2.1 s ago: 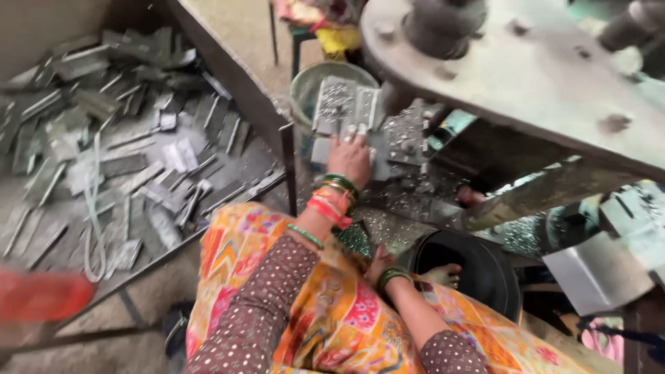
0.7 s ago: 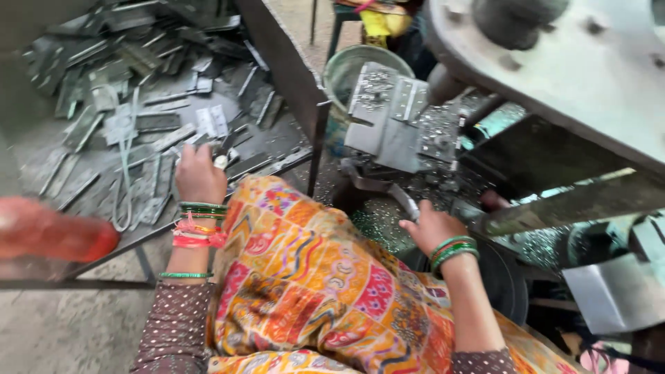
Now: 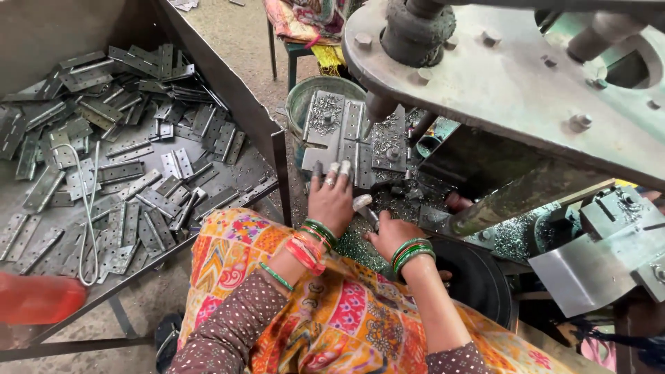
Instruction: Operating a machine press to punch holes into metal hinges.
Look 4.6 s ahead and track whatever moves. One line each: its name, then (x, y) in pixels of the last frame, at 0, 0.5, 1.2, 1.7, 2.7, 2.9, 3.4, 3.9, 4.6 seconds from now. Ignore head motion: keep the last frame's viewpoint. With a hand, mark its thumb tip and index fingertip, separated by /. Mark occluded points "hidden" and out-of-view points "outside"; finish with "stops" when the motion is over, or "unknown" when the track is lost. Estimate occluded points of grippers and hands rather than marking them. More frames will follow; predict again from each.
bent metal press lever: (366, 211) (358, 236) (360, 236) (362, 230) (358, 235) (359, 234) (367, 216) (361, 210) (361, 214)
steel hinge with holes: (356, 121) (356, 112) (357, 103) (357, 103) hidden hidden hidden hidden hidden
steel hinge with holes: (355, 164) (353, 148) (356, 137) (354, 134) (355, 114) (355, 116) (360, 173) (341, 156) (354, 150)
left hand: (348, 193)/(347, 172) (350, 176)/(347, 172) (352, 163)/(350, 161) (351, 163)/(348, 160) (351, 152)/(351, 152) (353, 150)/(354, 152) (356, 197)/(354, 184) (359, 162)/(356, 161) (358, 169)/(353, 152)
right hand: (367, 236)/(387, 225) (363, 284)/(377, 255) (354, 283)/(375, 248) (369, 280)/(384, 253) (360, 278)/(377, 251) (358, 290)/(376, 255) (369, 243)/(386, 232) (369, 243)/(387, 234) (370, 248)/(387, 238)

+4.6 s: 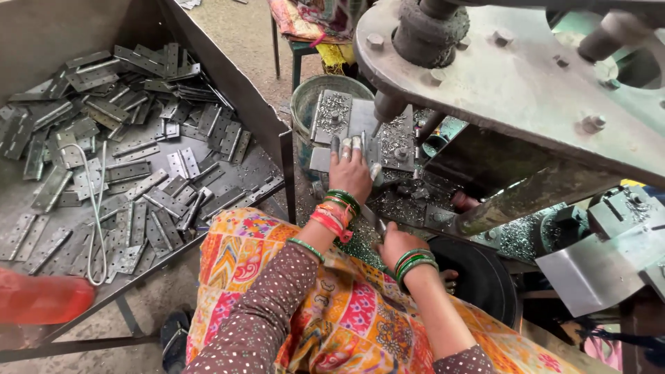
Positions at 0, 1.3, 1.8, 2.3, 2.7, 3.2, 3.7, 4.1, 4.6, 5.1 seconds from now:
bent metal press lever: (368, 213) (369, 233) (367, 234) (366, 219) (363, 231) (355, 197) (366, 204) (367, 204) (375, 215) (370, 236)
steel hinge with holes: (363, 149) (370, 136) (367, 125) (365, 120) (363, 115) (365, 115) stops
steel hinge with holes: hidden hidden hidden hidden hidden hidden hidden (246, 165) (360, 160) (363, 148)
left hand: (366, 167)/(360, 150) (362, 169)/(361, 166) (361, 161)/(361, 160) (360, 159)/(360, 158) (363, 158)/(362, 155) (161, 210)/(151, 202) (147, 222)/(136, 214) (248, 191)/(226, 169) (364, 197)/(360, 189) (367, 166)/(363, 159)
right hand: (377, 247)/(394, 236) (371, 274)/(385, 251) (368, 281)/(385, 255) (377, 274)/(393, 248) (370, 273)/(386, 243) (377, 225)/(399, 225) (383, 234)/(406, 231) (378, 236)/(401, 229) (377, 243)/(397, 232) (379, 268)/(387, 260)

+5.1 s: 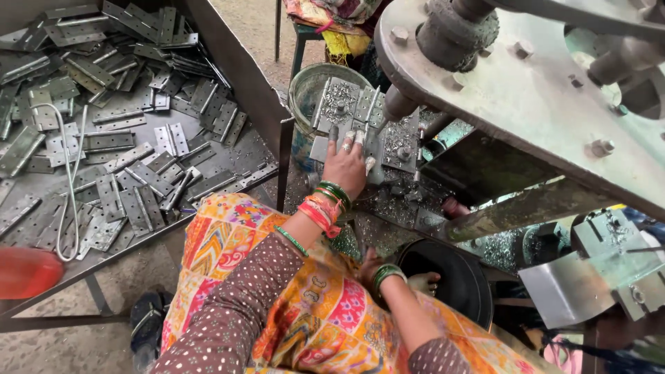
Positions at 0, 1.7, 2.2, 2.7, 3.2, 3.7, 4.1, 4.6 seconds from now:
bent metal press lever: (355, 229) (361, 221) (351, 231) (355, 229) (359, 220) (356, 226) (352, 231) (367, 220)
steel hinge with holes: (361, 139) (362, 133) (364, 128) (367, 120) (365, 120) (368, 119) (367, 110) (362, 154)
left hand: (363, 158)/(359, 151) (360, 161)/(359, 159) (357, 162)/(356, 160) (361, 158)/(360, 156) (360, 158)/(358, 157) (358, 159)/(356, 160) (360, 151)/(359, 154) (358, 189)/(357, 184)
right hand: (362, 261)/(370, 253) (365, 267)/(377, 247) (351, 273)/(369, 250) (359, 269)/(371, 254) (359, 263)/(376, 243) (361, 271)/(376, 249) (349, 274)/(367, 251) (366, 246)/(386, 237)

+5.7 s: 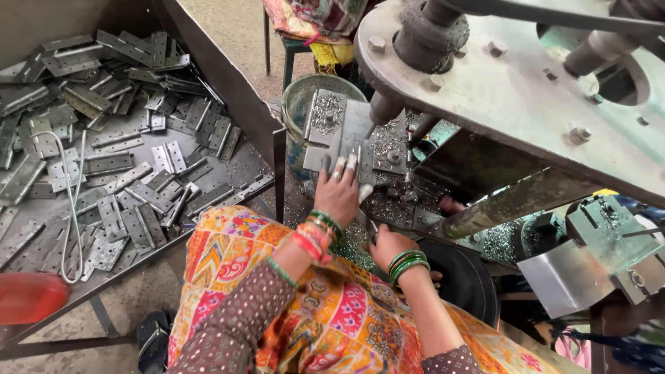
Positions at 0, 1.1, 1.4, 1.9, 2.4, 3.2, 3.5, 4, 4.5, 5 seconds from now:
bent metal press lever: (364, 218) (356, 238) (355, 235) (355, 238) (360, 225) (356, 201) (356, 201) (357, 202) (359, 207) (359, 210)
steel hinge with holes: (356, 163) (360, 139) (359, 140) (361, 131) (357, 119) stops
steel hinge with holes: hidden hidden hidden hidden hidden (139, 220) (133, 201) (156, 202) (202, 163) (344, 162)
left hand: (359, 188)/(353, 172) (354, 164)/(353, 160) (351, 176)/(350, 170) (353, 163)/(352, 160) (353, 157)/(352, 157) (204, 199)/(189, 179) (151, 209)/(143, 204) (181, 210)/(163, 206) (204, 177)/(193, 166) (330, 175)/(337, 156)
right hand: (367, 247)/(384, 237) (356, 270)/(372, 253) (360, 282)/(376, 254) (356, 280)/(372, 253) (361, 273)/(379, 246) (371, 230)/(393, 229) (372, 233)/(395, 229) (371, 236)/(393, 230) (370, 242)/(388, 233) (367, 240)/(387, 233)

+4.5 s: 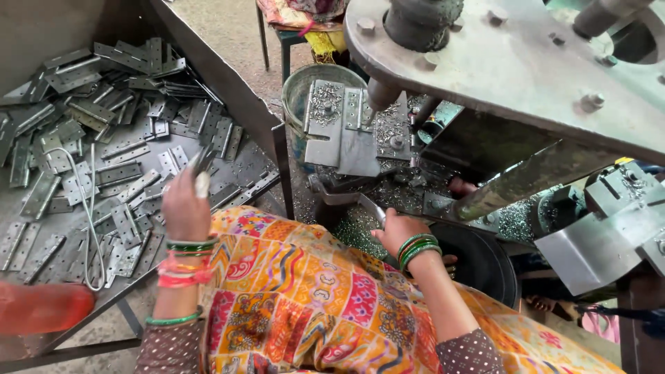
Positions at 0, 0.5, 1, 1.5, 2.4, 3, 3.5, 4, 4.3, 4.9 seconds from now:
bent metal press lever: (362, 197) (362, 201) (367, 204) (362, 224) (360, 227) (359, 222) (359, 225) (362, 219) (359, 228) (370, 207)
steel hinge with holes: (359, 109) (359, 109) (359, 109) (360, 99) (358, 91) hidden hidden hidden hidden hidden
steel hinge with holes: (201, 163) (341, 153) (357, 148) (354, 134) (356, 130) (355, 104) (356, 115) (360, 114) (359, 105) (362, 153)
left hand: (204, 177)/(193, 167) (329, 166)/(335, 147) (357, 172)/(352, 157) (353, 166)/(350, 157) (352, 163)/(352, 158) (353, 156)/(354, 154) (351, 154)/(348, 153) (351, 154)/(351, 152) (355, 144)/(355, 141) (358, 183)/(358, 172)
right hand: (374, 232)/(392, 222) (371, 230)/(391, 222) (373, 233)/(391, 225) (367, 267)/(375, 248) (365, 274)/(379, 247) (364, 272)/(381, 247) (363, 267)/(379, 242) (370, 270)/(387, 242) (367, 266)/(381, 239) (373, 233)/(392, 223)

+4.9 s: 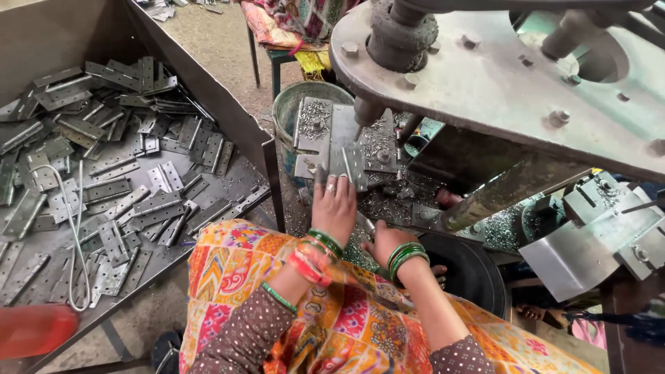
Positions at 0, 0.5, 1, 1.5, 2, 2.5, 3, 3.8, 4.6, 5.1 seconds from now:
bent metal press lever: (362, 218) (357, 210) (359, 213) (355, 239) (360, 230) (353, 235) (354, 234) (354, 238) (357, 230) (354, 234)
steel hinge with holes: (350, 166) (343, 144) (344, 162) (345, 156) (345, 151) (345, 149) (350, 139) (350, 131) (349, 125) (349, 119)
left hand: (349, 195)/(348, 184) (356, 161)/(355, 156) (343, 189)/(337, 175) (343, 179)/(339, 174) (343, 176)/(340, 170) (342, 175)/(341, 169) (345, 169)/(344, 166) (342, 170)/(343, 167) (342, 161)/(344, 161) (345, 159)/(346, 159)
right hand: (365, 244)/(383, 233) (365, 241)/(383, 232) (365, 243)/(382, 232) (360, 282)/(375, 256) (368, 273)/(380, 251) (362, 281)/(375, 252) (359, 283)/(372, 256) (357, 283)/(372, 253) (363, 281)/(379, 249) (361, 278)/(374, 249)

